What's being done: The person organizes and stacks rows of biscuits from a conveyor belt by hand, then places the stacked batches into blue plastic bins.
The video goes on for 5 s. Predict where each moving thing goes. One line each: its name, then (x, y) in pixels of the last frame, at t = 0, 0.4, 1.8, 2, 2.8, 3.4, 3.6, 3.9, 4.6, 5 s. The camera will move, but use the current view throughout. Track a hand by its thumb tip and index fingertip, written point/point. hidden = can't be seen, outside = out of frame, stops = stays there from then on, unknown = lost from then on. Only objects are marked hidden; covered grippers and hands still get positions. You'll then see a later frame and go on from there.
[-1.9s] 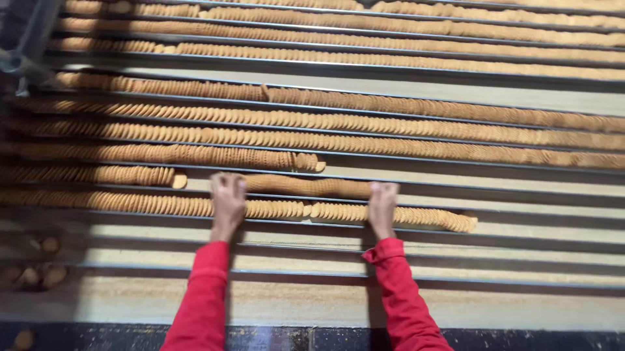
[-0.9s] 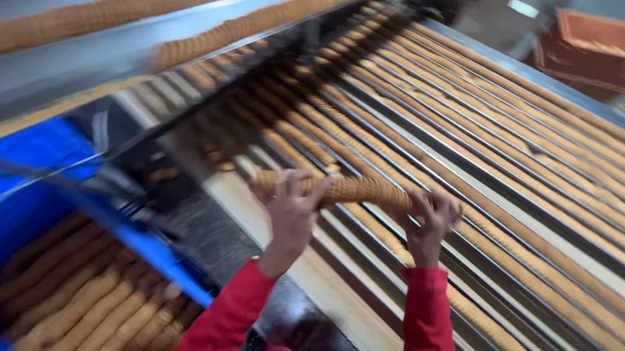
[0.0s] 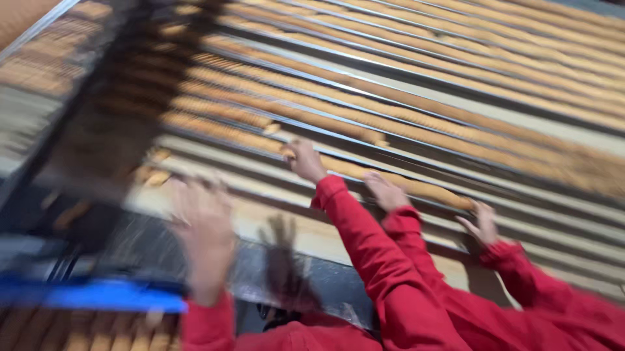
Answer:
stack of round biscuits: (337, 126) (367, 135) (330, 125) (149, 145) hidden hidden hidden hidden hidden hidden
stack of round biscuits: hidden hidden hidden hidden (374, 171) (388, 169) (380, 147) (383, 150) (364, 151) hidden
left hand: (227, 198)/(214, 172) (361, 191)/(354, 163) (309, 141)/(305, 115) (124, 163)/(91, 170) (32, 207)/(1, 179) (366, 183)/(353, 161) (337, 144)/(317, 137) (346, 157)/(343, 141) (324, 168)/(328, 144) outside
right hand: (290, 159)/(284, 148) (414, 146)/(425, 150) (358, 152)/(368, 129) (240, 125)/(236, 81) (211, 112)/(200, 93) (441, 194)/(448, 194) (417, 191)/(438, 179) (412, 195)/(427, 173) (394, 175)/(403, 152) outside

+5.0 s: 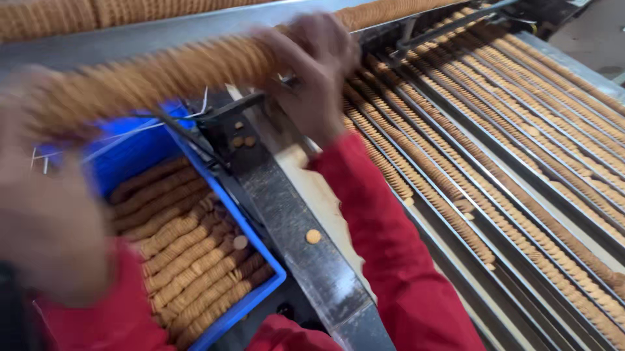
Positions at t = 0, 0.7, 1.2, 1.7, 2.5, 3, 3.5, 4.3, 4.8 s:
stack of round biscuits: (461, 232) (461, 232) (473, 248) (499, 275) (472, 224) outside hidden hidden hidden
stack of round biscuits: hidden (513, 226) (513, 226) (513, 226) (513, 226) (513, 226) (513, 226) (481, 264) (502, 292)
left hand: (161, 91)/(113, 81) (367, 272)/(378, 253) (439, 232)/(427, 206) (453, 247)/(454, 235) (420, 217)/(441, 200) outside (240, 165)/(229, 153) (449, 211)/(433, 200) (462, 259)/(464, 248)
right hand: (256, 92)/(267, 46) (424, 263)/(426, 251) (473, 289)/(490, 291) (515, 319)/(520, 321) (466, 255)/(486, 240) (22, 33)/outside (396, 181)/(386, 165) (510, 329)/(540, 330) (510, 342)/(541, 335)

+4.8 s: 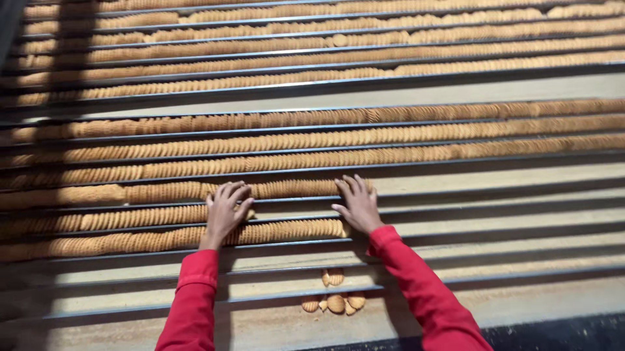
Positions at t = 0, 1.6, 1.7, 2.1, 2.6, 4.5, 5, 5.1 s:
stack of round biscuits: (291, 230) (291, 230) (291, 230) (321, 212) (325, 207) hidden hidden hidden
stack of round biscuits: hidden hidden hidden (245, 199) (245, 199) (245, 199) (314, 197) (314, 186)
right hand: (333, 204)/(339, 178) (16, 288)/outside (174, 260)/(149, 255) (370, 203)/(379, 193) (379, 194)/(381, 185) outside (370, 199)/(368, 189) (370, 179)/(381, 171)

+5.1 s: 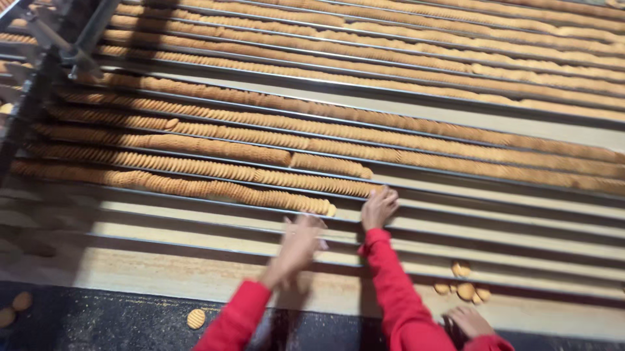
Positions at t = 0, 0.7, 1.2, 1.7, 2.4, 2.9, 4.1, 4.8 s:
stack of round biscuits: (324, 184) (320, 173) (293, 207) outside outside outside stops
stack of round biscuits: hidden hidden hidden hidden hidden hidden (406, 187) (312, 230)
left hand: (320, 247)/(320, 231) (297, 183)/(293, 167) (284, 221)/(274, 200) outside outside outside (378, 178)/(365, 166) (309, 253)/(285, 236)
right hand: (373, 189)/(384, 185) (340, 188)/(344, 171) (315, 213)/(317, 191) outside outside outside (450, 187)/(454, 182) (344, 232)/(339, 209)

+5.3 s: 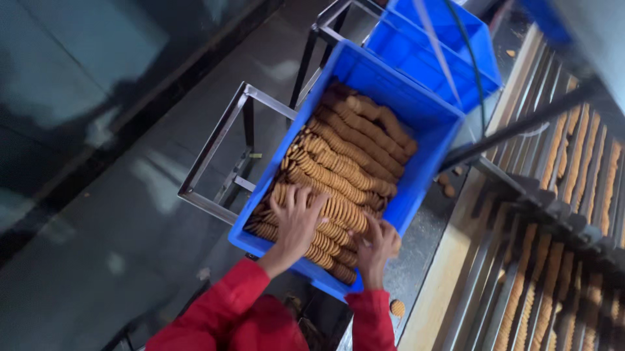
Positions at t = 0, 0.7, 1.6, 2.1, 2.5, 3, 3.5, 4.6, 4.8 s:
stack of round biscuits: hidden hidden outside outside outside (369, 320) (288, 187) hidden hidden
left hand: (328, 218)/(327, 194) (296, 221)/(311, 213) outside outside outside (348, 322)/(359, 294) (263, 191)/(269, 173) outside outside
right hand: (353, 232)/(366, 214) (346, 257)/(347, 243) outside outside outside (368, 347)/(394, 337) (301, 211)/(316, 193) outside outside

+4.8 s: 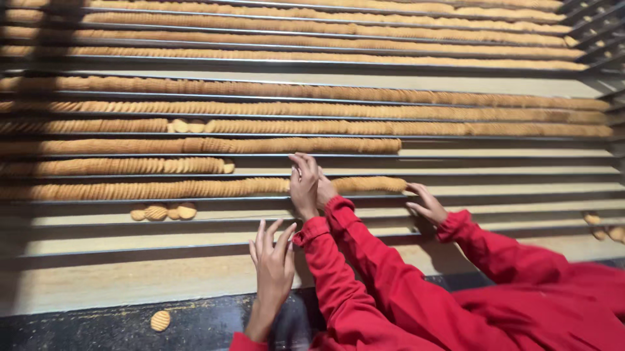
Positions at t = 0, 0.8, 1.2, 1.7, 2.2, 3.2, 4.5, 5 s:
stack of round biscuits: (352, 145) (354, 145) (330, 143) (326, 140) (318, 151) (273, 195) hidden hidden
stack of round biscuits: hidden hidden (215, 141) (215, 141) (215, 141) (241, 125) (81, 348) outside
left hand: (291, 246)/(295, 226) (281, 221)/(282, 205) (308, 160)/(288, 140) (312, 149)/(301, 134) (307, 146)/(302, 143) (213, 122)/(188, 115) outside outside
right hand: (292, 168)/(289, 156) (399, 128)/(421, 133) (387, 146)/(397, 147) (358, 153)/(358, 133) (323, 152)/(327, 128) (296, 125)/(302, 121) (112, 334)/(67, 330) outside

